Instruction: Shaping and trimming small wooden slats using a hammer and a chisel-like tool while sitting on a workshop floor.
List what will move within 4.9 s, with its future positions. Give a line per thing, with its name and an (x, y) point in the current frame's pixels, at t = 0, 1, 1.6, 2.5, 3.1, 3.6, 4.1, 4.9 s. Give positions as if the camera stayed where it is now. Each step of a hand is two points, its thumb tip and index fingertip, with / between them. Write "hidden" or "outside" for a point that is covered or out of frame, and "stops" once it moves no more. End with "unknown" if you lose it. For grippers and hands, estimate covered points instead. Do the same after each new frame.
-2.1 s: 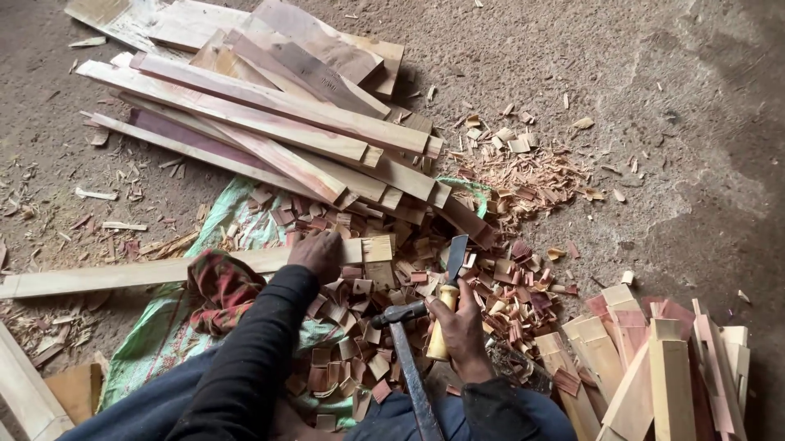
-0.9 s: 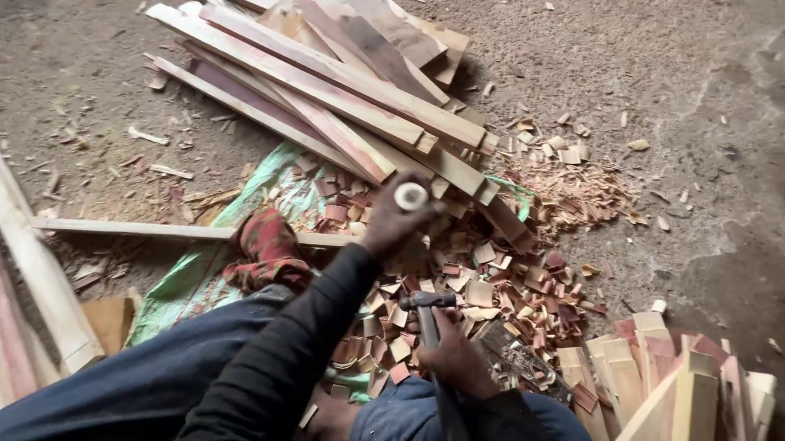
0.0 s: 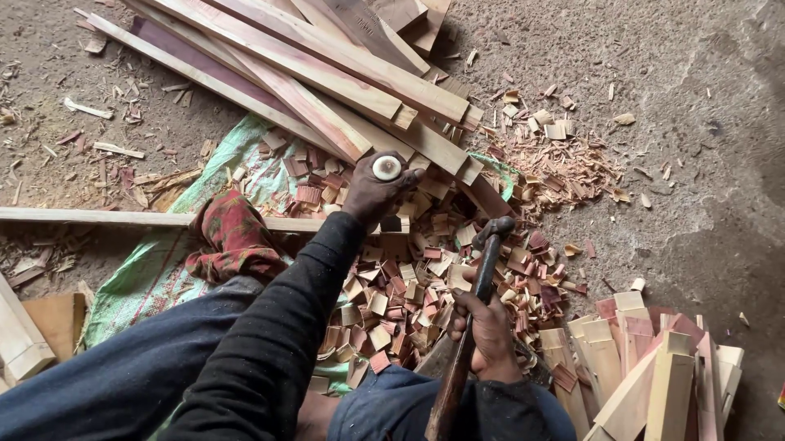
chisel with yellow wooden handle: (386, 170) (403, 211) (397, 225) (389, 187) (392, 193) (407, 219) (397, 174) (389, 188)
dark ball-peen hammer: (483, 282) (465, 245) (439, 247) (494, 253) (482, 249) (458, 261) (478, 248) (469, 249)
left hand: (423, 172)/(408, 180) (422, 219)/(425, 211) (426, 228)/(426, 213) (429, 188)/(413, 197) (427, 201)/(414, 201) (415, 227)/(417, 206) (410, 191)/(412, 169) (421, 187)/(407, 193)
right hand: (459, 294)/(465, 274) (459, 278)/(464, 247) (436, 280)/(444, 259) (463, 266)/(479, 261) (456, 268)/(470, 266) (454, 279)/(457, 259) (460, 273)/(470, 263) (450, 275)/(464, 273)

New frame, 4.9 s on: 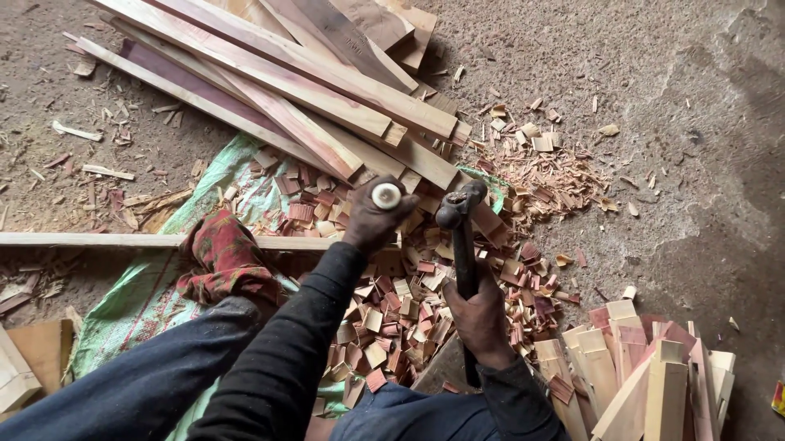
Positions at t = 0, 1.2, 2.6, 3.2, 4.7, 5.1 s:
chisel with yellow wooden handle: (386, 197) hidden (354, 187) (351, 186) hidden (435, 222)
dark ball-peen hammer: (464, 255) (413, 242) (465, 262) (465, 260) (418, 241) (475, 264)
left hand: (417, 196)/(403, 202) (400, 226)/(406, 203) (388, 182)/(378, 194) (384, 182)/(378, 189) (392, 218)/(396, 193) (439, 235)/(441, 229)
right hand: (445, 283)/(459, 280) (451, 276)/(441, 258) (436, 280)/(448, 270) (437, 281)/(448, 268) (440, 275)/(444, 257) (448, 290)/(458, 287)

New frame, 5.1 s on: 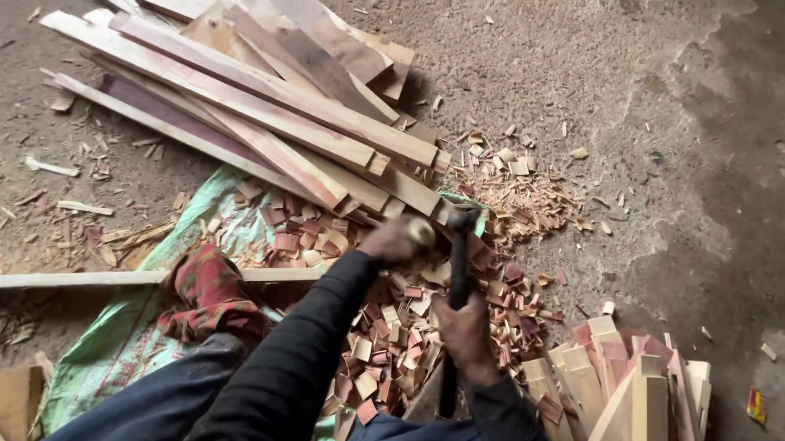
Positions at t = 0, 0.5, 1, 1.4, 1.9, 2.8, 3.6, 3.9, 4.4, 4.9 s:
long pale wooden slat: (159, 278) (159, 278) (159, 278) (159, 278) (159, 278) (159, 278) (159, 278) (153, 267) stops
chisel with yellow wooden handle: (420, 233) (360, 220) (373, 234) hidden hidden (372, 248) (415, 304) (429, 302) (426, 308) (428, 309)
dark ball-peen hammer: (459, 272) (462, 275) (454, 254) (398, 263) (404, 273) (447, 272) (437, 335) (429, 314) (431, 321) (430, 325)
left hand: (424, 245)/(425, 239) (393, 224)/(381, 221) (395, 241)/(390, 238) (374, 247)/(378, 238) (373, 252)/(370, 235) (389, 252)/(386, 239) (419, 286)/(434, 277) (333, 280)/(323, 260) (354, 283)/(353, 255) (298, 225)/(250, 191)
right hand: (433, 298)/(444, 294) (441, 300)/(444, 295) (446, 282)/(457, 276) (428, 291)/(431, 275) (421, 295)/(423, 278) (438, 296)/(447, 292) (416, 302)/(435, 272) (421, 282)/(437, 274) (411, 290)/(417, 292) (414, 292)/(425, 300)

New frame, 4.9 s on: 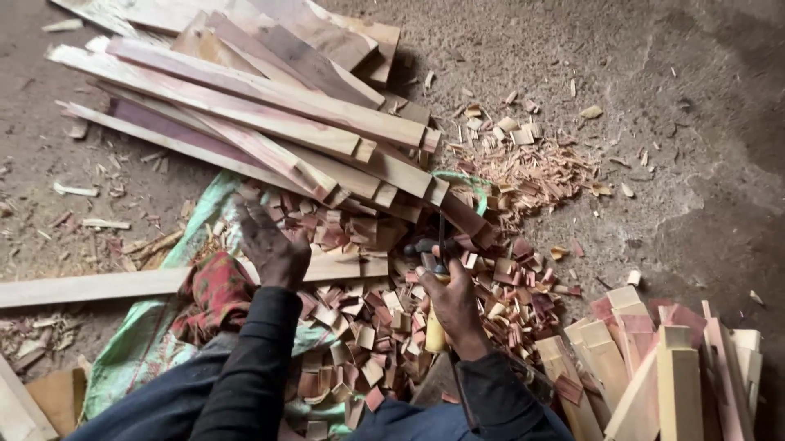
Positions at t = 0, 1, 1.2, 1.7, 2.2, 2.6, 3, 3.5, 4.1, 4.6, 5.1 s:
long pale wooden slat: (172, 282) (6, 94) outside (97, 172) (192, 267) (197, 275) (194, 284) (186, 282) stops
chisel with yellow wooden handle: (438, 288) (454, 280) (444, 275) (437, 275) (452, 279) (446, 278) (455, 278) (442, 286) (376, 209) (403, 216) (406, 231)
dark ball-peen hammer: (442, 304) (461, 287) (449, 286) (444, 297) (454, 304) (450, 302) (459, 301) (458, 291) (460, 280) (461, 264) (438, 244)
left hand: (302, 223)/(251, 197) outside outside (73, 149)/(39, 154) (225, 248)/(197, 268) (351, 265)/(344, 240) (360, 274)/(356, 261) (433, 326)/(459, 292) (409, 209)/(395, 210) (428, 228)/(412, 212) (422, 243)/(411, 205)
right hand: (421, 272)/(434, 279) (439, 264)/(440, 254) (430, 253)/(430, 246) (423, 258)/(423, 249) (436, 261)/(435, 251) (431, 263)/(429, 255) (439, 264)/(439, 253) (454, 255)/(424, 261) (454, 308)/(468, 285) (453, 291)/(457, 279) (473, 294)/(475, 271)

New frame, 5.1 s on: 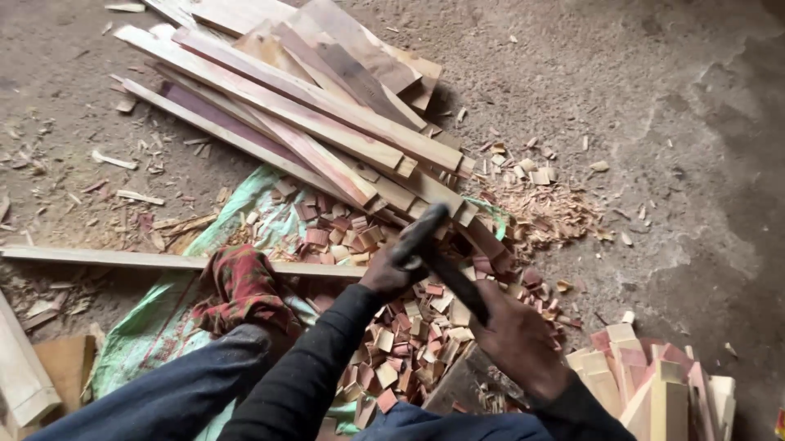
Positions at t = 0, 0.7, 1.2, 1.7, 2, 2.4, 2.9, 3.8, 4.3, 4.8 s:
chisel with yellow wooden handle: (407, 245) (405, 264) (390, 220) (413, 230) (413, 233) (410, 247) (408, 261) (394, 211) (397, 204) (399, 221)
dark ball-peen hammer: (442, 263) (437, 264) (471, 272) (502, 275) (499, 250) (429, 263) (434, 273) (469, 278) (471, 277) (441, 260)
left hand: (424, 260)/(420, 221) (419, 268)/(417, 242) (423, 228)/(407, 232) (435, 240)/(428, 237) (436, 245)/(425, 243) (423, 263)/(414, 232) (420, 263)/(424, 241) (427, 214)/(408, 228) (427, 213)/(418, 214) (435, 251)/(434, 233)
right hand: (468, 317)/(473, 295) (443, 314)/(450, 300) (450, 305)/(464, 308) (470, 306)/(483, 286) (486, 291)/(489, 282) (453, 303)/(457, 279) (429, 308)/(441, 286) (450, 307)/(462, 306) (452, 307)/(463, 305) (467, 291)/(472, 275)

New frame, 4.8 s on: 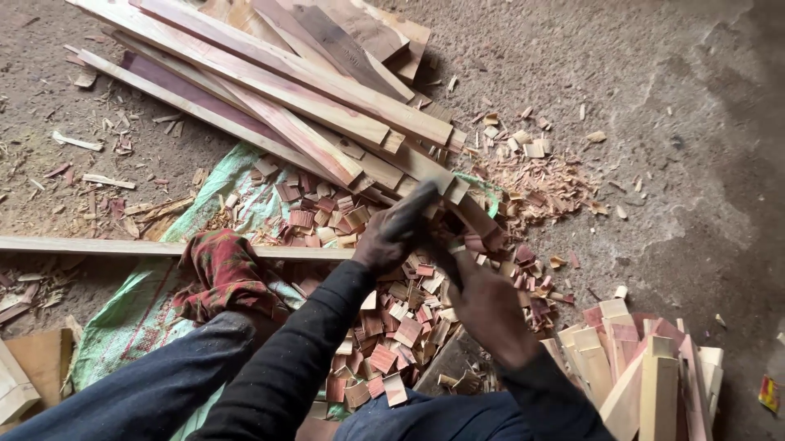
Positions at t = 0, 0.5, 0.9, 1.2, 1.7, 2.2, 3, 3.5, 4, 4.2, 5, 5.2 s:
chisel with yellow wooden handle: (388, 205) (390, 219) (392, 230) (407, 258) (375, 186) (381, 196) (364, 197) (354, 198) (364, 204) stops
dark ball-peen hammer: (432, 245) (424, 249) (437, 251) (441, 242) (463, 252) (455, 253) (406, 248) (437, 252) (450, 259) stops
left hand: (426, 235)/(424, 217) (409, 247)/(410, 212) (404, 251)/(403, 233) (415, 255)/(408, 236) (411, 187)/(397, 196) (410, 199)/(398, 204) (380, 237)/(384, 216) (379, 197)/(378, 192) (400, 203)/(384, 209) stops
right hand: (460, 276)/(464, 260) (455, 281)/(461, 258) (440, 288)/(446, 267) (433, 277)/(442, 271) (442, 281)/(455, 283) (436, 282)/(445, 279) (451, 278)/(442, 250) (435, 293)/(439, 286) (439, 297)/(449, 300) (438, 296)/(448, 299) (437, 298)/(445, 294) (437, 297)/(445, 292)

